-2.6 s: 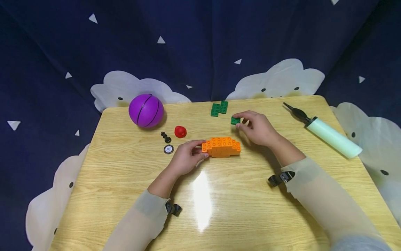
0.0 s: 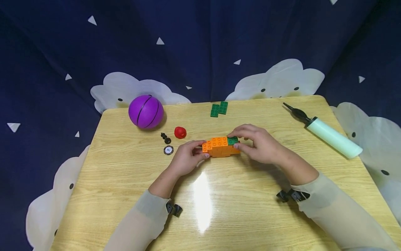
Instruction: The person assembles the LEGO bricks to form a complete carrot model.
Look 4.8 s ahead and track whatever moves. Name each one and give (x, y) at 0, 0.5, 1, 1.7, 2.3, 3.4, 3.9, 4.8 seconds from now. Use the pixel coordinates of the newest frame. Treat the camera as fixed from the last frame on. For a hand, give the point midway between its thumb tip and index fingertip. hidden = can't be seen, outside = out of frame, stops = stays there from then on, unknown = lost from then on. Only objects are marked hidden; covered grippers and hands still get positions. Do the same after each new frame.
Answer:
green square LEGO brick: (214, 114) (214, 114) (214, 114) (214, 114) (214, 114) (217, 121) (220, 123) (224, 121)
right hand: (233, 142) (234, 133) (230, 122) (223, 119) (220, 118) (221, 123) (224, 124) (225, 121)

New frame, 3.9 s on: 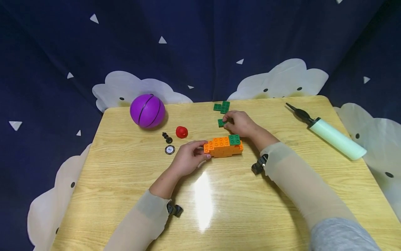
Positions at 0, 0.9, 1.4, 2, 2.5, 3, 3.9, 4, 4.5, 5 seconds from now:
green square LEGO brick: (222, 123) (226, 121) (227, 120) (225, 128) (225, 137) (224, 139) stops
right hand: (226, 123) (227, 121) (229, 120) (227, 128) (226, 138) stops

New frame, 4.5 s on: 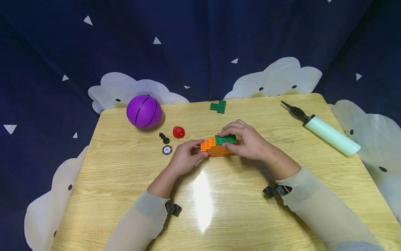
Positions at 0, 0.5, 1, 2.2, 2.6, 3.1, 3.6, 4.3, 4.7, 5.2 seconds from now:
green square LEGO brick: (221, 110) (221, 110) (221, 110) (221, 110) (220, 110) (220, 111) (222, 118) (224, 120) (223, 117) (218, 120)
right hand: (223, 141) (223, 138) (226, 127) (225, 117) (225, 114) (225, 116) (226, 121) (227, 122) (226, 120) (221, 122)

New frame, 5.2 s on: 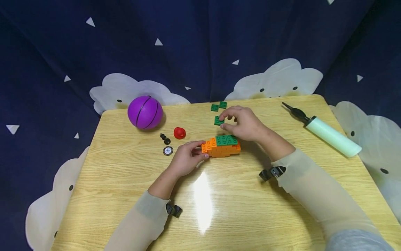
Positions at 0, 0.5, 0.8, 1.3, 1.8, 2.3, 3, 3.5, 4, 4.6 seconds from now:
green square LEGO brick: (219, 121) (213, 127) (212, 132) (210, 139) stops
right hand: (222, 123) (216, 129) (214, 134) (213, 140) (213, 142) (214, 143) (214, 142) (217, 135) (219, 128) (221, 120)

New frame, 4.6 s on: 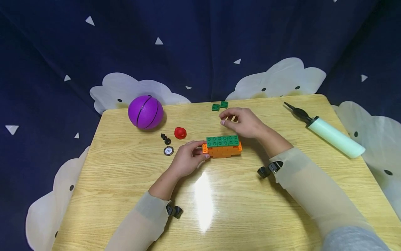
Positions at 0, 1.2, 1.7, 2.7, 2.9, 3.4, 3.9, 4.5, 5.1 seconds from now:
green square LEGO brick: (224, 105) (224, 105) (223, 108) (228, 120) (229, 121) (229, 124) (231, 125) (235, 127) (240, 135)
right hand: (222, 120) (229, 109) (227, 112) (230, 121) (229, 121) (229, 124) (231, 125) (236, 127) (240, 134)

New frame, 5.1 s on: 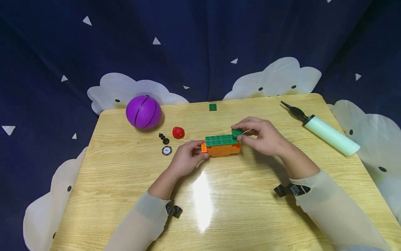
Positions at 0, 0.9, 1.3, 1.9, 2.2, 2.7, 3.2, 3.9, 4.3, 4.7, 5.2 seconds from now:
left hand: (209, 149) (209, 148) (208, 149) (208, 149) (209, 149) (208, 149) (209, 149) (210, 149) (208, 150) (207, 145) (207, 136)
right hand: (238, 133) (237, 138) (237, 139) (237, 139) (236, 138) (236, 140) (237, 149) (241, 152) stops

